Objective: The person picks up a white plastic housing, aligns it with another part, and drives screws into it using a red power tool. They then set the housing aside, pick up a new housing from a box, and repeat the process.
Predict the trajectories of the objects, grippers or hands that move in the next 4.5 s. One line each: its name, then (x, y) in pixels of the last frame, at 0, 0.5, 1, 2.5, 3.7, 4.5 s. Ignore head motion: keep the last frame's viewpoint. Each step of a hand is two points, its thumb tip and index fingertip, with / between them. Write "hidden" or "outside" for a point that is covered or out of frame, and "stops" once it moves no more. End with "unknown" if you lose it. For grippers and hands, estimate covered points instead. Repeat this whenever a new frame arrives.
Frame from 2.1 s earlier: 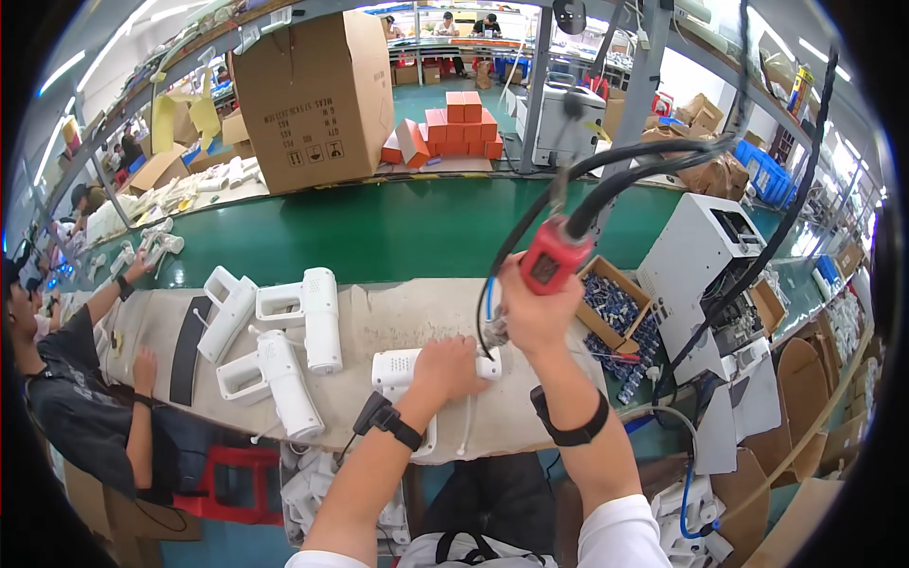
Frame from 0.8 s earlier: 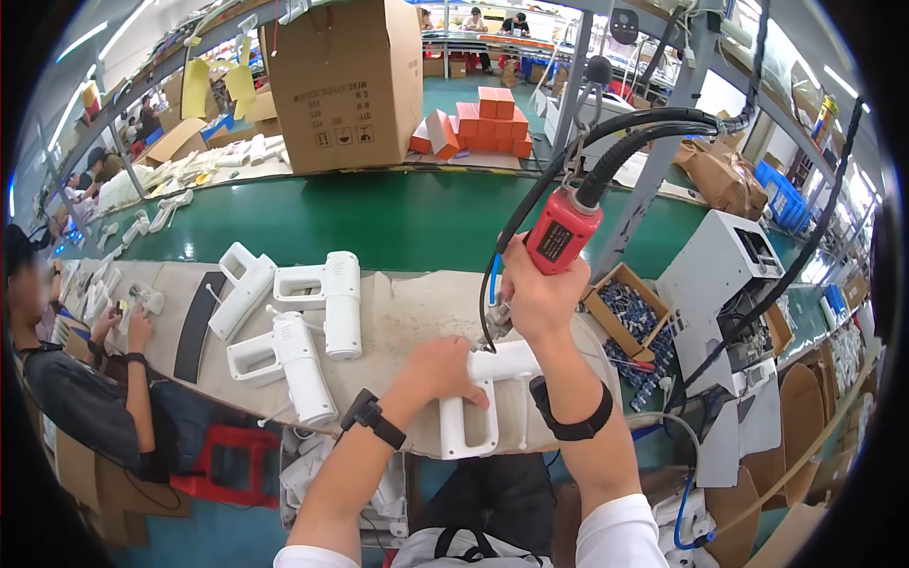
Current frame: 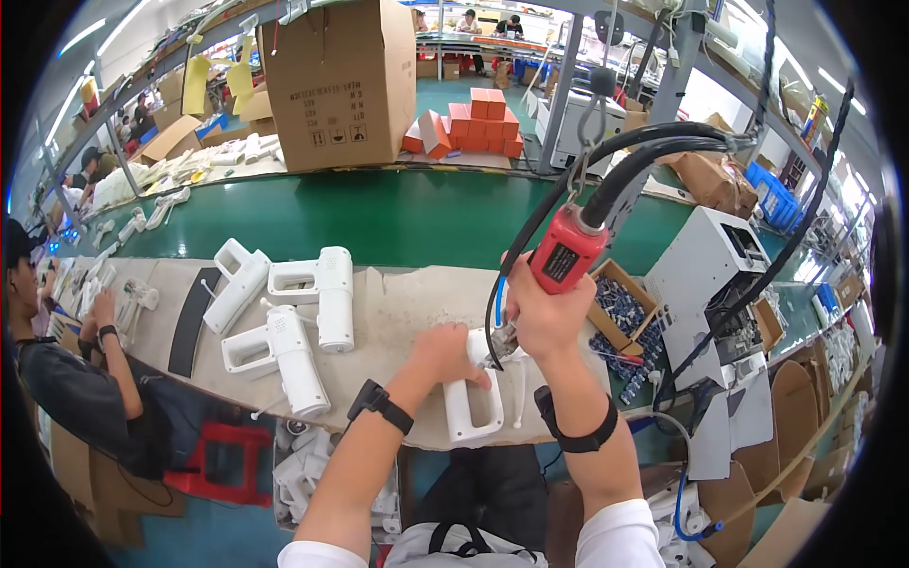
red power screwdriver: (557, 264) (578, 272) (502, 239) (532, 267) (556, 303) (495, 316)
white plastic gun-shaped housing: (480, 364) (483, 362) (493, 368) (493, 360) (484, 323) (476, 323)
left hand: (485, 387)/(457, 344) (470, 390)/(433, 337) (479, 388)/(442, 347) (476, 385)/(435, 334) (477, 359)/(436, 314) (465, 352)/(438, 311)
right hand: (515, 258)/(515, 268) (524, 261)/(524, 267) (462, 231)/(465, 244) (487, 259)/(482, 258) (519, 296)/(522, 299) (455, 312)/(459, 318)

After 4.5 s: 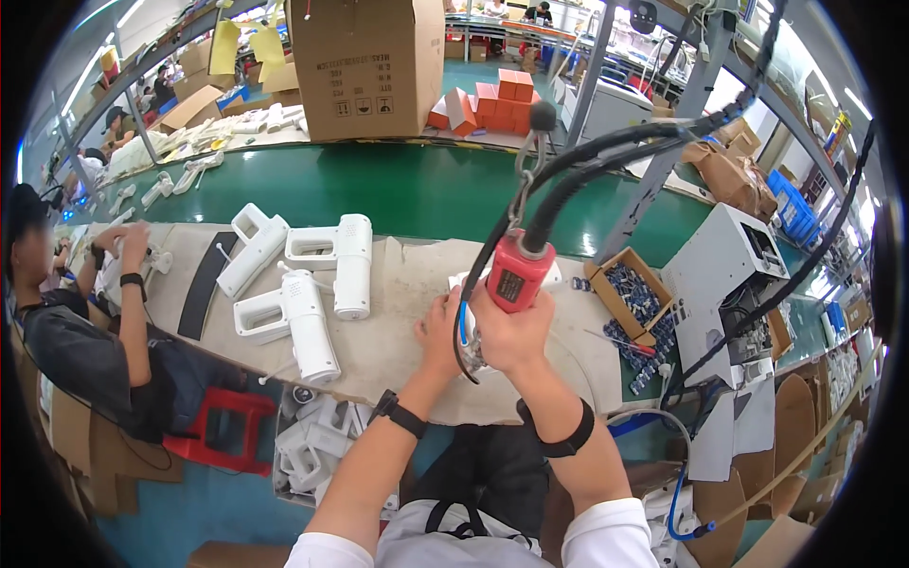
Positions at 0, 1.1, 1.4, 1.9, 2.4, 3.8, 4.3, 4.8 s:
red power screwdriver: (513, 287) (566, 237) (566, 237) (566, 237) (566, 237) (608, 257) (547, 276) (566, 227)
white plastic gun-shaped housing: (490, 301) (510, 473) (600, 552) (658, 533) hidden hidden hidden hidden
white plastic gun-shaped housing: (298, 322) (285, 326) (308, 324) (372, 349) (391, 352) (426, 351) (429, 354) (478, 356)
left hand: (478, 329)/(453, 287) (283, 391)/(306, 348) (317, 364)/(330, 339) (412, 381)/(414, 343) (453, 381)/(438, 338) (501, 362)/(484, 327) (477, 374)/(470, 315) (482, 379)/(464, 331)
right hand: (474, 281)/(477, 287) (596, 477)/(577, 465) outside/(630, 563) (629, 565)/outside (536, 269)/(601, 235) (556, 237)/(557, 245) (510, 263)/(516, 272) (515, 216)/(518, 227)

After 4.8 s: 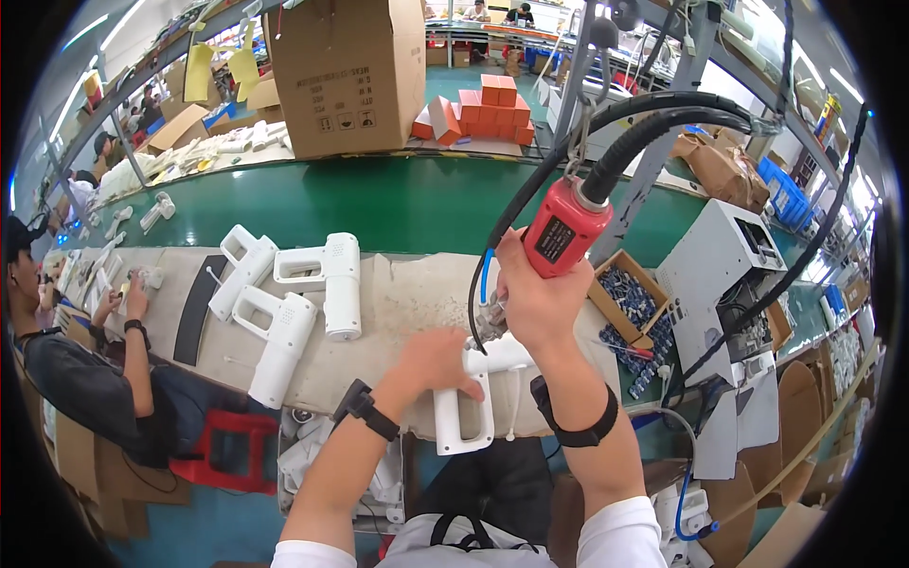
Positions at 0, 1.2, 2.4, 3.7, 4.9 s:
red power screwdriver: (555, 244) (532, 279) (706, 381) (559, 232) (535, 267)
white plastic gun-shaped housing: (473, 372) (483, 363) (482, 378) (504, 363) (507, 354)
left hand: (479, 394)/(458, 346) (495, 377)/(475, 333) (459, 418)/(426, 366) (482, 394)/(457, 339) (488, 387)/(451, 330)
right hand: (501, 234)/(505, 244) (490, 272)/(495, 279) (784, 386)/(693, 327) (504, 208)/(515, 226) (475, 256)/(490, 260)

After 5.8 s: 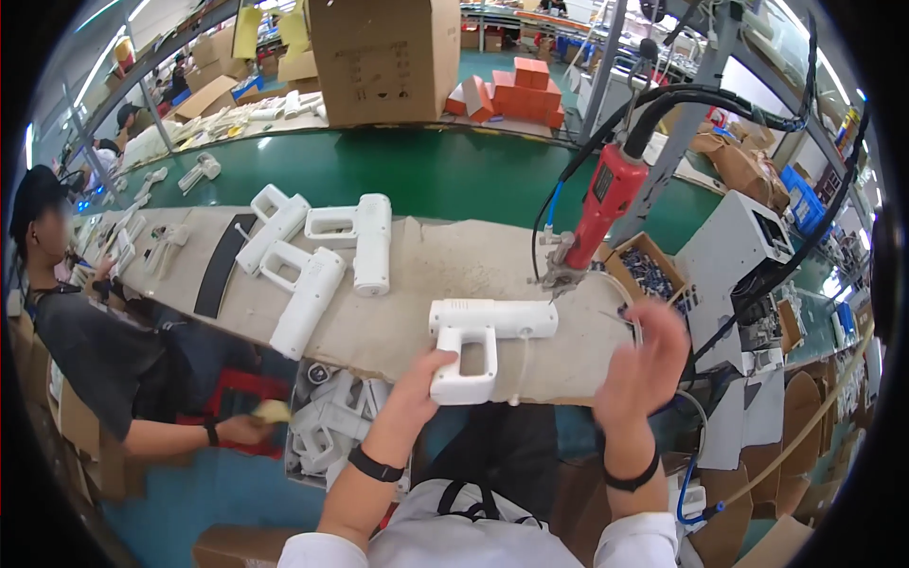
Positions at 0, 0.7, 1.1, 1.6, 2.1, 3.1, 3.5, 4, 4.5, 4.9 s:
red power screwdriver: (602, 210) (602, 210) (602, 210) (602, 210) (602, 210) (650, 242) (624, 237) (597, 205) (523, 193) (509, 205)
white plastic gun-shaped housing: (483, 329) (436, 330) (467, 317) (496, 361) (489, 352) (492, 315) (516, 320) stops
left hand: (456, 351)/(461, 336) (433, 320)/(459, 309) (434, 342)/(452, 310) (500, 379)/(499, 332) (498, 372)/(485, 330) (476, 357)/(431, 309) (497, 353)/(461, 299) (481, 326)/(481, 322) (500, 336)/(464, 316) (502, 336)/(476, 324)
right hand: (607, 341)/(637, 302) (426, 394)/(469, 322) (467, 349)/(496, 301) (469, 370)/(502, 321) (463, 377)/(503, 315) (603, 237)/(607, 212) (668, 238)/(588, 208) (550, 208)/(542, 195) (497, 184)/(497, 197) (473, 202)/(484, 214)

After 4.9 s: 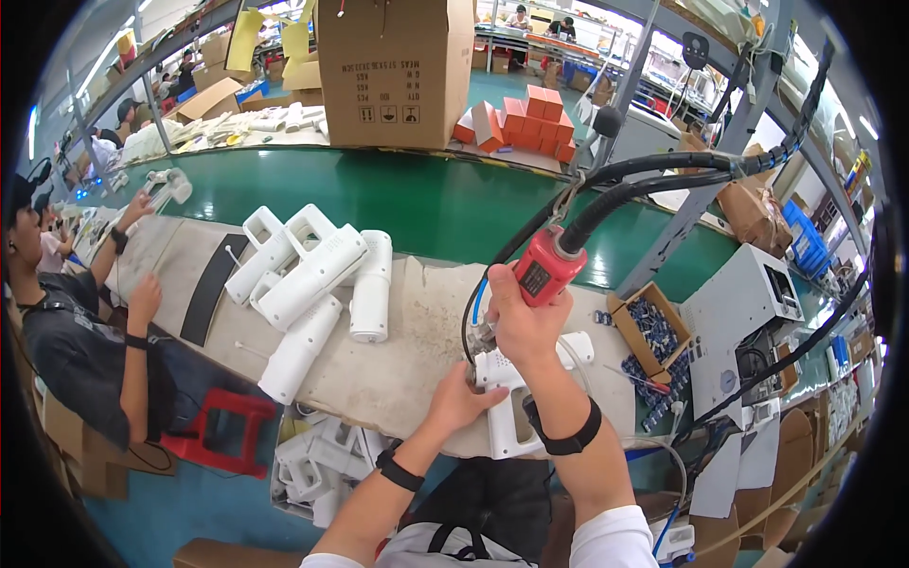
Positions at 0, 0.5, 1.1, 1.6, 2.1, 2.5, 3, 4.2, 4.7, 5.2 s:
red power screwdriver: (537, 281) (640, 292) (653, 282) (642, 280) (765, 354) (760, 389) (699, 352) (631, 369) (671, 349) (667, 411)
left hand: (505, 390)/(477, 373) (504, 384)/(472, 347) (500, 378)/(490, 394) (510, 397)/(486, 408) (519, 390)/(504, 383) (515, 397)/(513, 376) (494, 379)/(497, 395) (519, 400)/(496, 411) (510, 402)/(488, 414) (503, 423)/(475, 434)
right hand: (491, 264)/(501, 275) (576, 252)/(571, 260) (589, 253)/(587, 262) (575, 260)/(577, 271) (645, 285)/(629, 294) (643, 316)/(626, 317) (612, 308)/(608, 307) (608, 323)/(612, 316) (615, 325)/(621, 319) (710, 434)/(681, 393)

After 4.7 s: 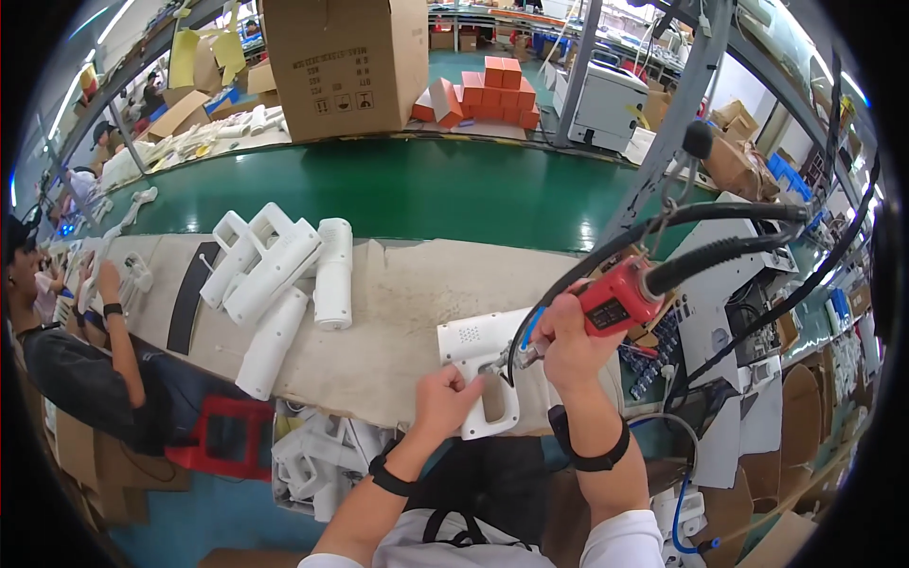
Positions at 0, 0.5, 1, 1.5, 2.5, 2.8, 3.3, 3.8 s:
red power screwdriver: (599, 312) (630, 372) (590, 337) (596, 282) (590, 325) (585, 323) (574, 346) (586, 339)
left hand: (482, 379)/(460, 394) (475, 402)/(447, 415) stops
right hand: (564, 288)/(577, 280) (684, 412)/(648, 363) (602, 398)/(577, 327) (564, 277)/(556, 274) (626, 367)/(597, 314) (620, 354)/(581, 314) (565, 377)/(560, 345) (617, 384)/(580, 333)

